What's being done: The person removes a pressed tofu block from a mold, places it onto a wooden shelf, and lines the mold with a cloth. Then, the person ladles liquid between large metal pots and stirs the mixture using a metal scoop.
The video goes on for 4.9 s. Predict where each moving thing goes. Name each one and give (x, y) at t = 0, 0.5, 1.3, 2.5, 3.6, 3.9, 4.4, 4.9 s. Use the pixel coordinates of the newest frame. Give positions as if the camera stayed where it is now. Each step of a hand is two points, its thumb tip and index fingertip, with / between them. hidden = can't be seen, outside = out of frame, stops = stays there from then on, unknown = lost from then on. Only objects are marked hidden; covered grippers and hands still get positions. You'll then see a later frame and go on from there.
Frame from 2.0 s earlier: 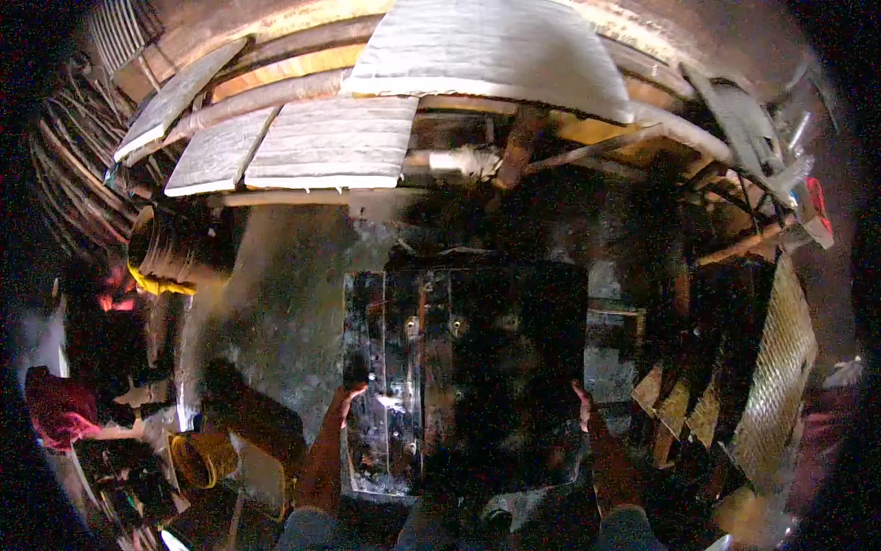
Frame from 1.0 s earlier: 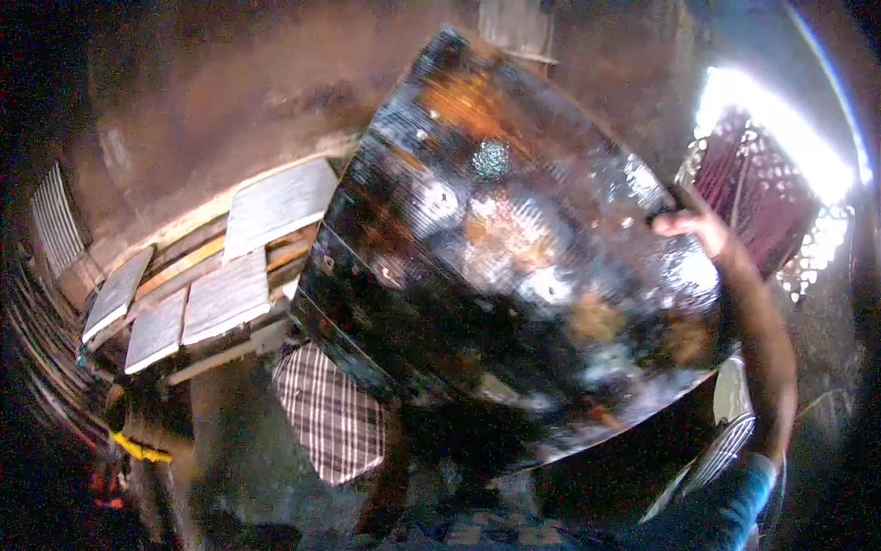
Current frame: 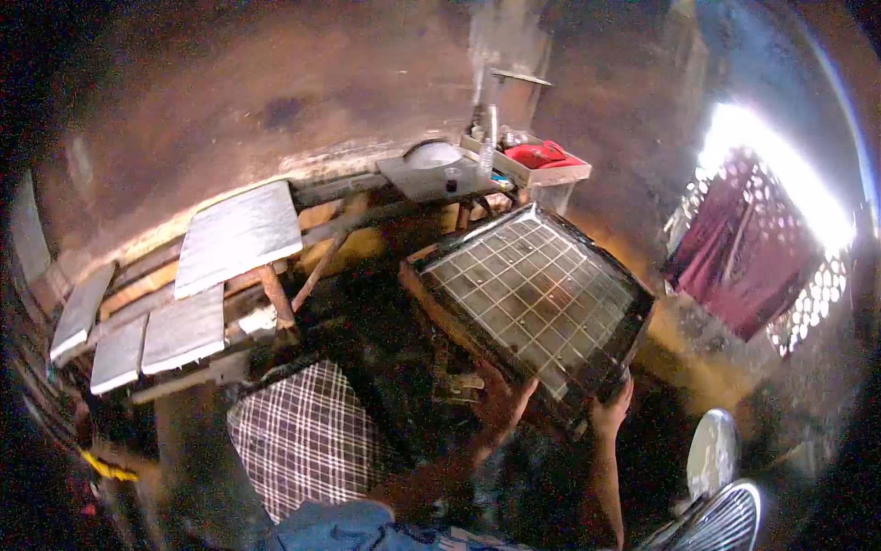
dark wooden board with grid face: (527, 310) (548, 289) hidden hidden (541, 280) stops
white pressed tofu slab: hidden hidden hidden (310, 453) (310, 453) (330, 452) (326, 450) (312, 457)
left hand: (502, 399)/(514, 382) (524, 329)/(497, 315) (284, 540)/(285, 540) (302, 536)/(288, 527) (305, 476)/(290, 474) (251, 467)/(241, 468) (257, 455)/(249, 457) (235, 465)/(234, 467)
right hand: (591, 393)/(618, 372) (582, 373)/(603, 361) (246, 446)/(245, 443) (256, 342)/(265, 347) (409, 435)/(418, 434) (379, 427)/(390, 425) (353, 411)/(364, 396) (338, 422)/(347, 419)

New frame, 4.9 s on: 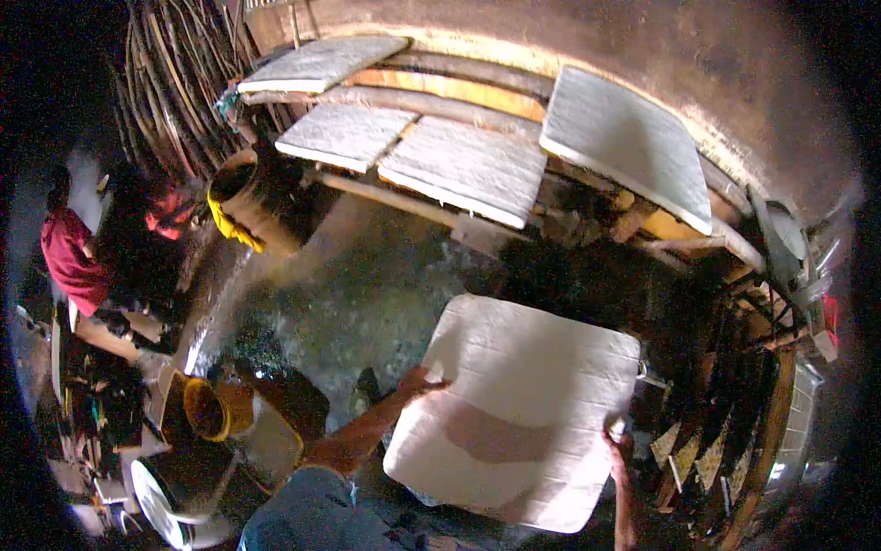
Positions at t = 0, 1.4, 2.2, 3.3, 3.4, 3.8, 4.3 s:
white pressed tofu slab: (516, 410) (444, 99) (452, 86) (445, 81) stops
left hand: (450, 385)/(437, 375) (382, 54)/(374, 69) (398, 56)/(398, 66) (381, 152)/(389, 159) (403, 277)/(411, 280) (464, 494)/(466, 495) (582, 480)/(582, 472)
right hand: (605, 430)/(611, 430) (523, 81)/(530, 96) (521, 70)/(528, 85) (343, 496)/(345, 492) (352, 502)/(347, 501) (317, 527)/(314, 525) outside

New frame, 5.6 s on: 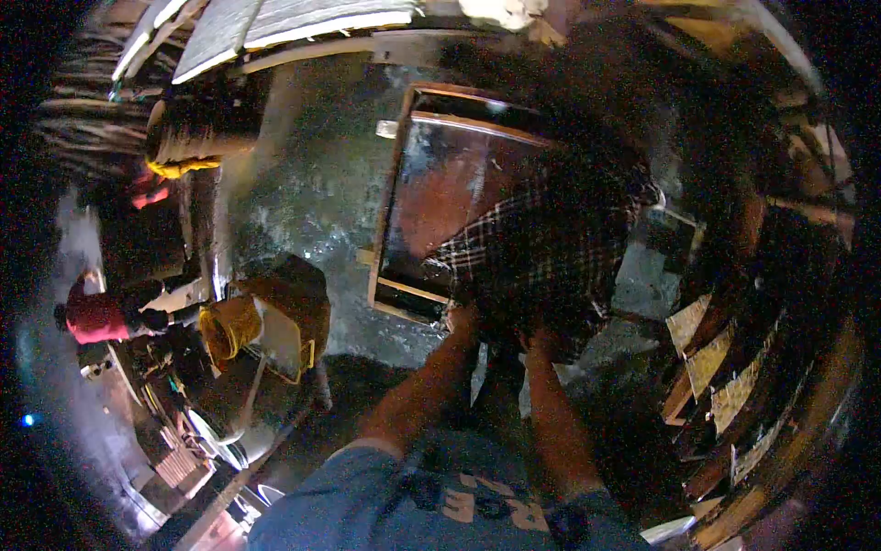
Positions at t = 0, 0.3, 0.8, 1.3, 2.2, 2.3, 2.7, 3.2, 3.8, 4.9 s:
brown plaid cloth: (544, 255) (548, 243) (553, 252) (690, 374) hidden hidden (813, 448) (813, 442) (813, 442) hidden
reddish-brown wooden press lid: (475, 214) (475, 214) (475, 214) (475, 214) (475, 214) (475, 214) (475, 214) (506, 229) (520, 257) hidden
left hand: (481, 298)/(467, 296) (477, 306)/(463, 309) (508, 353)/(503, 347) unknown
right hand: (544, 317)/(536, 317) (548, 321)/(541, 319) (549, 356)/(544, 349) (608, 415)/(603, 399) unknown

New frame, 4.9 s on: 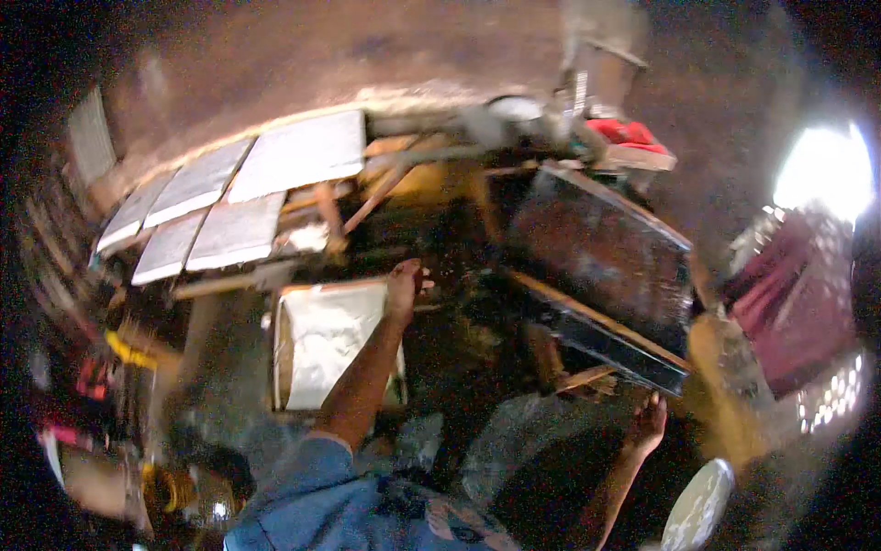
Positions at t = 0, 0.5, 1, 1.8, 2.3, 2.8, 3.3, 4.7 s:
white lining cloth: (335, 344) (335, 344) (332, 334) (320, 353) (305, 400) (320, 352) stops
woven bamboo mat: hidden (293, 361) (293, 361) (293, 361) (293, 361) (341, 352) (321, 319) (573, 263)
left hand: (415, 266)/(421, 264) (312, 396)/(308, 394) (316, 331)/(300, 324) (331, 357)/(328, 345) (320, 460)/(323, 456) (302, 399)/(291, 391) (284, 309)/(284, 304) (342, 382)/(344, 383)
right hand: (663, 406)/(661, 391) (404, 400)/(408, 399) (366, 338)/(372, 338) (364, 363)/(368, 358) (368, 446)/(365, 443) (408, 437)/(411, 441) (390, 385)/(377, 387) (468, 508)/(467, 508)

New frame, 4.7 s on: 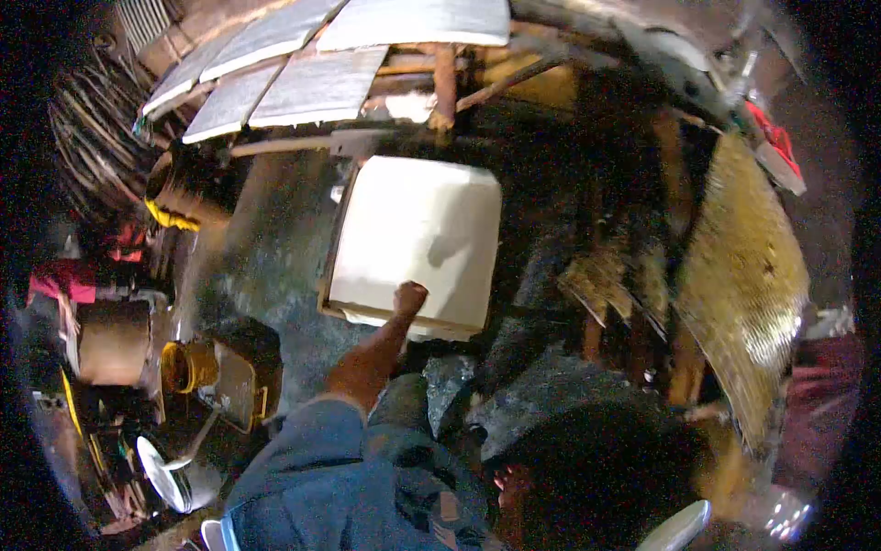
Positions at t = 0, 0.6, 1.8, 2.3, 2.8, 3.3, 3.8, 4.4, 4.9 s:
white lining cloth: (417, 245) (377, 239) (377, 251) (380, 245) (451, 260) (409, 257) (410, 262) (413, 274) (406, 240)
left hand: (421, 290)/(422, 290) (375, 342)/(381, 343) (296, 329)/(289, 319) (390, 342)/(374, 326) (540, 386)/(537, 370) (420, 350)/(416, 342) (357, 322)/(362, 323) (317, 360)/(320, 359) (363, 163)/(367, 160)
right hand: (511, 466)/(509, 464) (421, 314)/(425, 314) (341, 167)/(338, 163) (461, 185)/(461, 182) (598, 133)/(598, 138) (523, 307)/(525, 311) (443, 336)/(435, 335) (464, 408)/(464, 410) (483, 181)/(487, 177)

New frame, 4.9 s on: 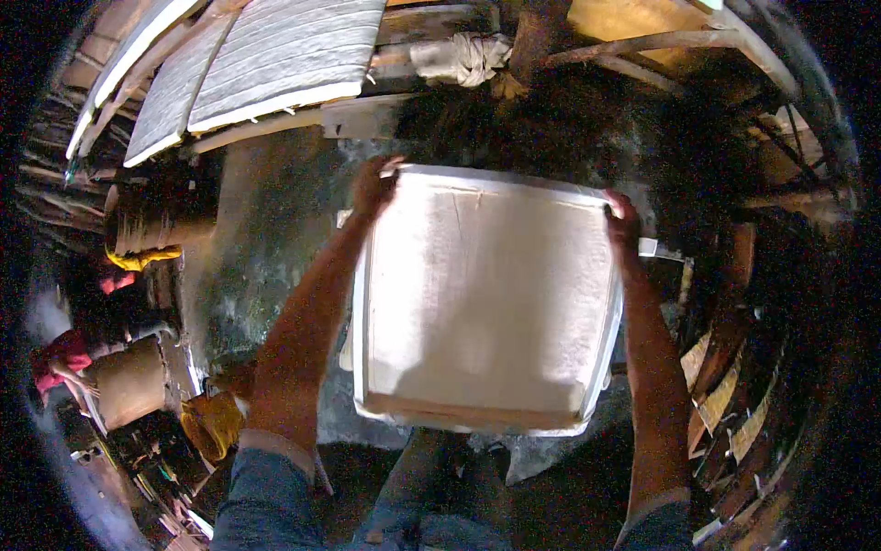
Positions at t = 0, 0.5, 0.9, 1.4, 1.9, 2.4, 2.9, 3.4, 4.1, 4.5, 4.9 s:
white lining cloth: (489, 296) (492, 277) (490, 271) (501, 298) (522, 385) hidden hidden hidden hidden hidden hidden
metal scoop with wooden handle: hidden hidden hidden hidden hidden outside outside hidden outside outside (671, 548)
left hand: (397, 172)/(401, 164) (495, 162)/(487, 165) (380, 147)/(385, 152) (372, 258)/(357, 243) (449, 476)/(441, 472) outside (616, 539)/(614, 538) (669, 519)/(667, 515) (720, 482)/(715, 479) (747, 478)/(743, 476) (762, 478)/(759, 474)
right hand: (606, 200)/(607, 192) (549, 180)/(546, 177) (622, 200)/(625, 191) (614, 289)/(615, 284) outside outside outside outside (689, 542)/(686, 541) outside (673, 536)/(670, 537)

